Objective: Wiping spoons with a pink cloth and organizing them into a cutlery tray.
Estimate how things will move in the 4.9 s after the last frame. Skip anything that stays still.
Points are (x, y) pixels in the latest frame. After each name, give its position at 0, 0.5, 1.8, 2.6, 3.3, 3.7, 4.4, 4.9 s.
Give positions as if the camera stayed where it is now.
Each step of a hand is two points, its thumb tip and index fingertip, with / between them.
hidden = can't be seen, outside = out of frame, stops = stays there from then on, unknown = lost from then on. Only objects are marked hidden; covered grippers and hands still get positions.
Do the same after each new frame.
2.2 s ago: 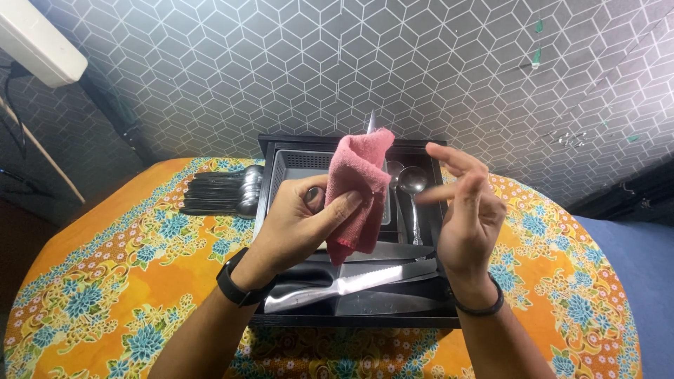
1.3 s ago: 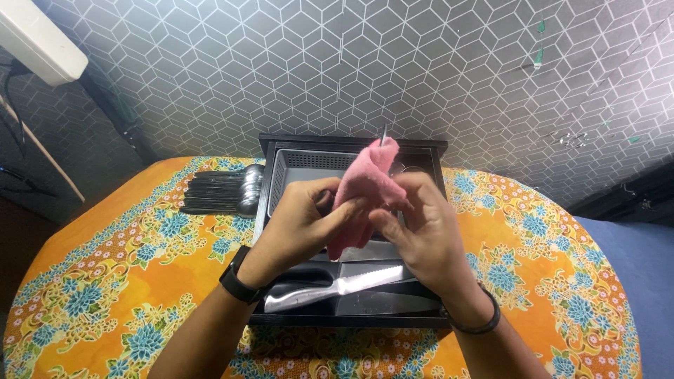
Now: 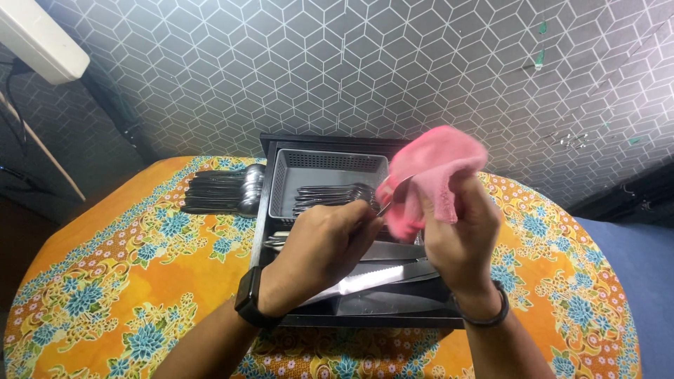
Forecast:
pink cloth: (432, 174) (416, 175) (446, 168) (435, 174) (417, 181) (418, 186) (413, 179) (411, 181)
left hand: (374, 224)/(370, 233) (367, 216)/(356, 223) (372, 222)/(363, 227) (378, 227)/(372, 232) (384, 230)/(374, 234) (384, 236)/(376, 238) (367, 226)/(375, 221) (369, 223)/(377, 211)
right hand: (429, 183)/(426, 191) (412, 185)/(408, 191) (452, 184)/(439, 191) (429, 179)/(424, 191) (405, 195)/(407, 189) (415, 202)/(410, 198) (402, 191)/(402, 203) (400, 197)/(398, 205)

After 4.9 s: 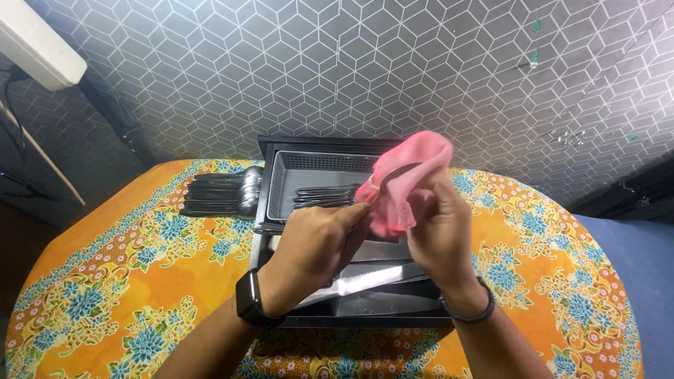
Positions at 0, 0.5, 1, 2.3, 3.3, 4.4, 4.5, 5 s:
pink cloth: (406, 181) (395, 181) (402, 185) (395, 192) (427, 161) (438, 173) stops
bunch of metal spoons: (352, 219) (317, 221) (351, 222) (362, 223) (276, 141) (295, 197) (303, 191) (321, 172)
left hand: (365, 224)/(373, 211) (354, 221)/(354, 222) (360, 231)/(364, 228) (384, 233)/(377, 218) (286, 144)/(295, 140) (360, 192)/(339, 173) (362, 192)/(345, 169) (361, 173)/(355, 168)
right hand: (395, 198)/(394, 205) (364, 208)/(373, 213) (398, 194)/(400, 182) (405, 184)/(393, 183) (452, 162)/(450, 158) (478, 154)/(458, 148) (475, 154)/(458, 149) (472, 151)/(457, 147)

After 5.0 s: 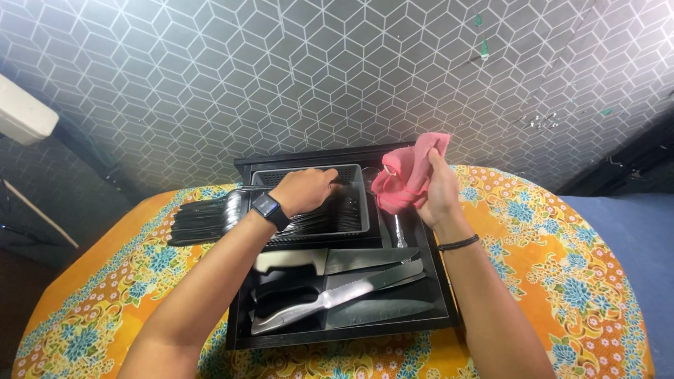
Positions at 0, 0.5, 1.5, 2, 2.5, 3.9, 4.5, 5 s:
pink cloth: (406, 174) (408, 174) (369, 185) (381, 175) (367, 192) (376, 184) (353, 201) (356, 202)
bunch of metal spoons: (295, 189) (301, 190) (308, 219) (325, 225) (307, 232) (305, 227) (284, 244) (283, 245)
left hand: (334, 185)/(329, 180) (334, 193)/(337, 182) (320, 216)/(314, 225) (324, 221)/(300, 228) (324, 231)/(317, 228) (315, 226)/(320, 224) (323, 243)/(318, 241) (325, 246)/(322, 237)
right hand: (437, 150)/(424, 148) (436, 148)/(425, 147) (375, 172)/(368, 177) (399, 167)/(392, 177) (381, 186)/(374, 170) (392, 186)/(374, 169) (347, 199)/(339, 219) (358, 200)/(365, 210)

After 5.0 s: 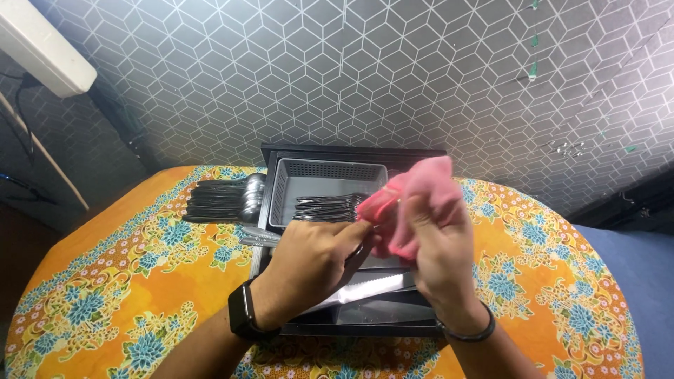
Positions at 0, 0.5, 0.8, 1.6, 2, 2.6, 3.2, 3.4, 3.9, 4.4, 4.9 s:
pink cloth: (415, 202) (419, 204) (418, 205) (425, 202) (403, 200) (403, 204) (420, 205) (416, 206) (435, 205) (449, 207) (447, 202)
left hand: (369, 242)/(366, 233) (364, 243)/(369, 227) (366, 239)/(365, 225) (362, 240)/(367, 222) (357, 240)/(362, 220) (357, 244)/(366, 229) (367, 246)/(373, 222) (363, 246)/(369, 221) (369, 240)/(377, 222) (369, 239)/(365, 230) (363, 236)/(372, 222)
right hand: (417, 200)/(423, 211) (417, 198)/(419, 213) (408, 191)/(409, 206) (433, 192)/(426, 182) (390, 215)/(384, 192) (399, 204)/(391, 211) (398, 204)/(400, 228) (401, 201)/(402, 231) (431, 210)/(422, 216) (437, 225)/(446, 208) (439, 213)/(446, 188)

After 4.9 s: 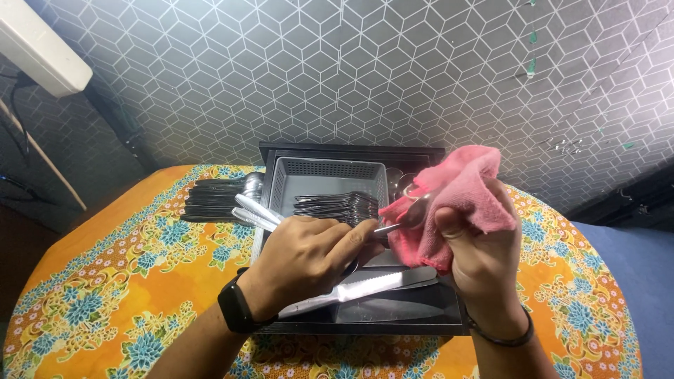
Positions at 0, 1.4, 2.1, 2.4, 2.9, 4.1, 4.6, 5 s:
pink cloth: (449, 202) (416, 204) (415, 207) (433, 205) (498, 193) (491, 183) (465, 181) (441, 181)
bunch of metal spoons: (337, 230) (325, 229) (326, 231) (333, 239) (349, 236) (368, 234) (367, 235) (356, 226)
left hand: (364, 236)/(373, 222) (364, 238)/(383, 212) (371, 238)/(385, 221) (380, 253)/(401, 222) (373, 243)/(398, 223) (365, 257)/(395, 218) (365, 251)/(391, 222) (363, 234)/(361, 228)
right hand: (441, 213)/(448, 188) (405, 216)/(407, 180) (403, 216)/(398, 181) (441, 194)/(434, 169) (518, 172)/(515, 146) (480, 186)/(493, 171) (451, 190)/(453, 194) (435, 182)/(434, 193)

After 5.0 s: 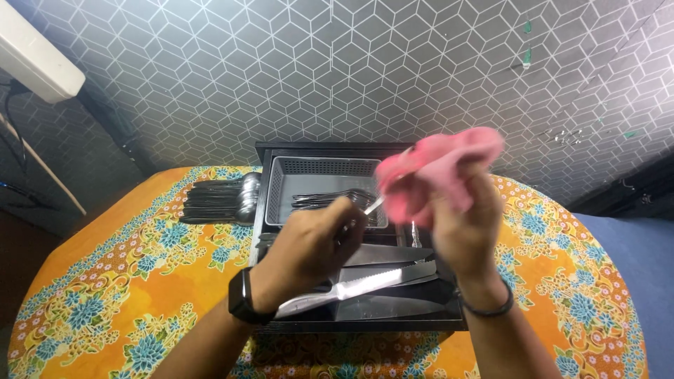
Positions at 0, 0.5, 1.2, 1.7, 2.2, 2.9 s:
pink cloth: (435, 174) (465, 168) (449, 176) (447, 177) (447, 177) (411, 189)
bunch of metal spoons: (353, 221) (312, 180) (305, 159) (337, 178) (339, 183) (332, 190)
left hand: (360, 229)/(358, 223) (332, 183)/(331, 179) (346, 170)/(338, 162) (367, 164)/(370, 162) (371, 171)/(370, 175) (356, 157)/(348, 157)
right hand: (430, 175)/(429, 186) (483, 152)/(485, 149) (453, 164)/(459, 157) (454, 163)/(456, 153) (452, 163)/(454, 155) (422, 184)/(417, 161)

